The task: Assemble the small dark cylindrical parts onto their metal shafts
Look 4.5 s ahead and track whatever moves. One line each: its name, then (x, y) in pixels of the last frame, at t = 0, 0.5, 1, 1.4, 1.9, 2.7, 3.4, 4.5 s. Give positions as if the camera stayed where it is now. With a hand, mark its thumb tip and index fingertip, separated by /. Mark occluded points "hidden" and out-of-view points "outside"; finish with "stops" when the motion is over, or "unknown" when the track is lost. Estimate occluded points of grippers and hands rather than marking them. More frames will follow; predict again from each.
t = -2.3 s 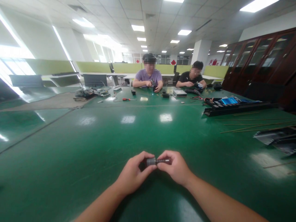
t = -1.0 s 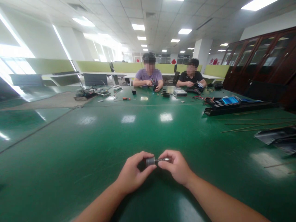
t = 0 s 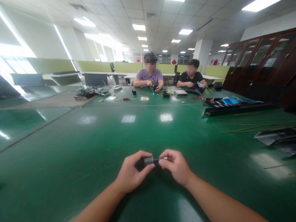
metal shaft with grey cylinder: (150, 160) (149, 159) (148, 160) (148, 159) (148, 159) (146, 158) (146, 158) (142, 155)
left hand: (152, 164)/(152, 157) (152, 164)/(151, 157) (151, 163)/(150, 157) (151, 162)/(150, 156) (150, 162)/(149, 157) (149, 161)/(149, 156) (148, 160)/(148, 155) (144, 157)/(143, 153)

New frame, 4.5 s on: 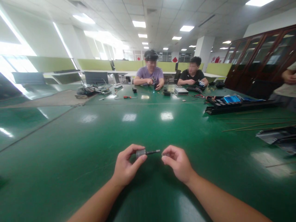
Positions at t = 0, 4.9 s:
right hand: (162, 157)/(163, 157) (152, 163)/(147, 178)

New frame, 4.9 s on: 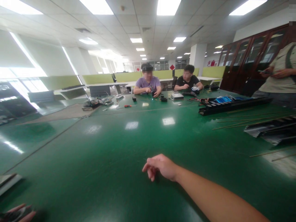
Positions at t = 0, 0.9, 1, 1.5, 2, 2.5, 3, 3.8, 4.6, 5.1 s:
small dark coil spring: hidden (151, 154) (152, 155) (157, 159) stops
right hand: (147, 158)/(144, 173) (158, 160)/(155, 147) (159, 160)/(155, 148) (157, 162)/(154, 157) (155, 162)/(152, 160) (154, 163)/(152, 161) stops

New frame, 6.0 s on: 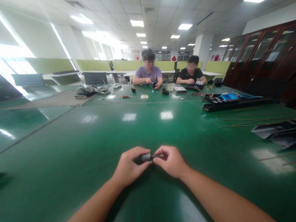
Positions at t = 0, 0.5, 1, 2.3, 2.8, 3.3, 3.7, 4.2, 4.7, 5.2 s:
metal shaft with grey cylinder: (148, 157) (147, 157) (146, 156) (145, 153) (144, 153) (143, 152) (143, 152) stops
small dark coil spring: (157, 156) (158, 156) (158, 155) (159, 152) (160, 152) stops
left hand: (150, 161)/(151, 154) (149, 160)/(150, 153) (149, 160)/(150, 153) (148, 157)/(148, 150) (147, 157)/(147, 149) (147, 156)/(146, 149) (146, 156)/(146, 149) stops
right hand: (155, 160)/(155, 159) (154, 159)/(155, 158) (155, 158)/(156, 158) (156, 156)/(157, 154) (156, 155)/(157, 153) stops

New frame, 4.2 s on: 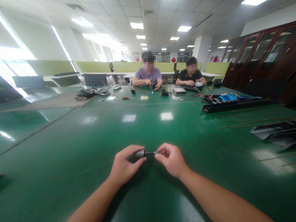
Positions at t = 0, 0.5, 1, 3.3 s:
left hand: (145, 157)/(145, 150) (145, 157)/(144, 150) (144, 156)/(144, 149) (98, 187)/(93, 172)
right hand: (157, 156)/(157, 155) (157, 155)/(158, 155) (156, 154)/(158, 154) (155, 152)/(161, 168)

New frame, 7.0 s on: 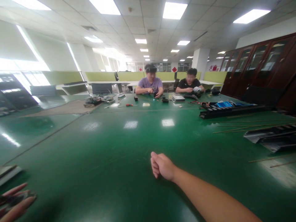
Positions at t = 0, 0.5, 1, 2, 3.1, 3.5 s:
metal shaft with grey cylinder: hidden (138, 146) (146, 159) (149, 165) stops
right hand: (151, 152)/(157, 168) (156, 151)/(162, 164) (152, 172)/(152, 165) (161, 168)/(156, 157) (157, 168)/(153, 163) (156, 166)/(153, 163)

